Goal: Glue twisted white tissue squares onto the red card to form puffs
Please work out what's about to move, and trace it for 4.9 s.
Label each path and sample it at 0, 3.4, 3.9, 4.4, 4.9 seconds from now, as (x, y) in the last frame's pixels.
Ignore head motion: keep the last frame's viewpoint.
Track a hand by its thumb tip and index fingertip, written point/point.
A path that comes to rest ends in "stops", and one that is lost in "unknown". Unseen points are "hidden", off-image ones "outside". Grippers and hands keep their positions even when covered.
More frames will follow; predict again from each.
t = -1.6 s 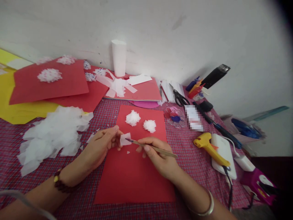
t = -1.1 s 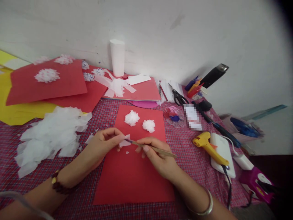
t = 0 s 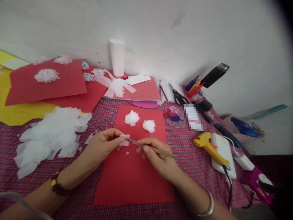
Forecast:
wooden craft stick: (151, 148) (129, 171) stops
yellow hot glue gun: (207, 145) outside (276, 166) (242, 163) (208, 156)
white tissue square: (125, 140) hidden hidden (120, 139) (129, 150)
right hand: (143, 147)/(136, 144) (252, 151)/(240, 144) (220, 171)/(213, 142) (207, 165)/(198, 146) (188, 166)/(174, 158)

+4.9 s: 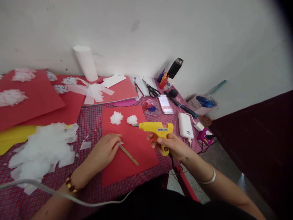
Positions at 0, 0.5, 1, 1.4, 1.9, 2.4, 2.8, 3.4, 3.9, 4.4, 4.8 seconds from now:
yellow hot glue gun: (158, 130) (144, 133) (133, 135) (133, 136) (135, 138) (136, 138) (134, 135) (134, 135) (133, 137) (135, 137) (134, 134)
white tissue square: (120, 144) (108, 134) stops
left hand: (119, 142)/(121, 143) (107, 136)/(109, 136) (108, 132)/(107, 136) stops

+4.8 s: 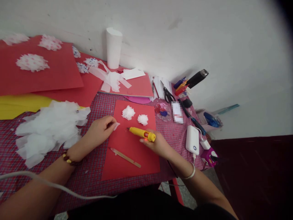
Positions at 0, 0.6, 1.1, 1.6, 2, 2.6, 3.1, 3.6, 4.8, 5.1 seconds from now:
yellow hot glue gun: (143, 134) (139, 138) (142, 139) (141, 139) (144, 140) (146, 139) (146, 137) (145, 140) (141, 137) (140, 136)
right hand: (140, 140)/(144, 139) (137, 144)/(144, 142) (139, 146)/(144, 144) (138, 145)/(144, 143) (141, 146)/(147, 145) (142, 144)/(147, 144) (142, 143)/(147, 142) (142, 146)/(147, 145) (138, 144)/(143, 143) (136, 142)/(142, 142)

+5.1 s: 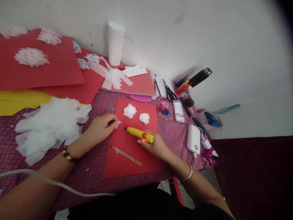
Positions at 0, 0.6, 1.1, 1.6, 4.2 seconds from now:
yellow hot glue gun: (141, 134) (142, 135) (147, 131) (161, 135) hidden
left hand: (118, 122)/(117, 125) (119, 122)/(116, 125) (119, 121)/(118, 120) (157, 162)/(155, 152) unknown
right hand: (138, 141)/(143, 140) (139, 142)/(144, 141) (146, 137)/(142, 137) (171, 147)/(152, 137) (190, 80)/(184, 83)

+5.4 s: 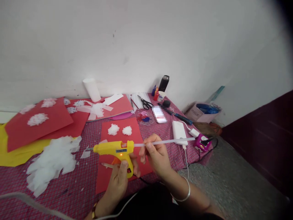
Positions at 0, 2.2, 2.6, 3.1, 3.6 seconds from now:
yellow hot glue gun: (118, 151) (122, 144) (122, 144) (123, 144) (124, 142)
left hand: (126, 158)/(137, 162) (104, 143)/(104, 146) stops
right hand: (147, 143)/(145, 144) (121, 151)/(126, 150) (121, 150)/(125, 149) (123, 150)/(123, 148) (123, 148)/(124, 145)

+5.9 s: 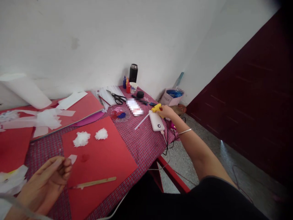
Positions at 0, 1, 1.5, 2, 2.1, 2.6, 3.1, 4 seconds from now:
wooden craft stick: (94, 183) (94, 183) (93, 183) (92, 179) (91, 176) (84, 170) (99, 149) (98, 151)
white tissue square: hidden hidden hidden (49, 166) (52, 162) (61, 166) (75, 165) (72, 163)
left hand: (66, 159)/(64, 161) (7, 171)/(11, 163) (44, 186)/(50, 181) (54, 165)/(51, 167) (59, 162)/(58, 155) (68, 165)/(63, 170) (79, 164)/(80, 165) (72, 165)/(75, 164)
right hand: (157, 111)/(160, 110) (94, 158)/(93, 159) (95, 184)/(97, 181) (98, 180)/(89, 181) (100, 180)/(87, 184) (81, 162)/(86, 156) (90, 153)/(100, 143) (97, 151)/(92, 154)

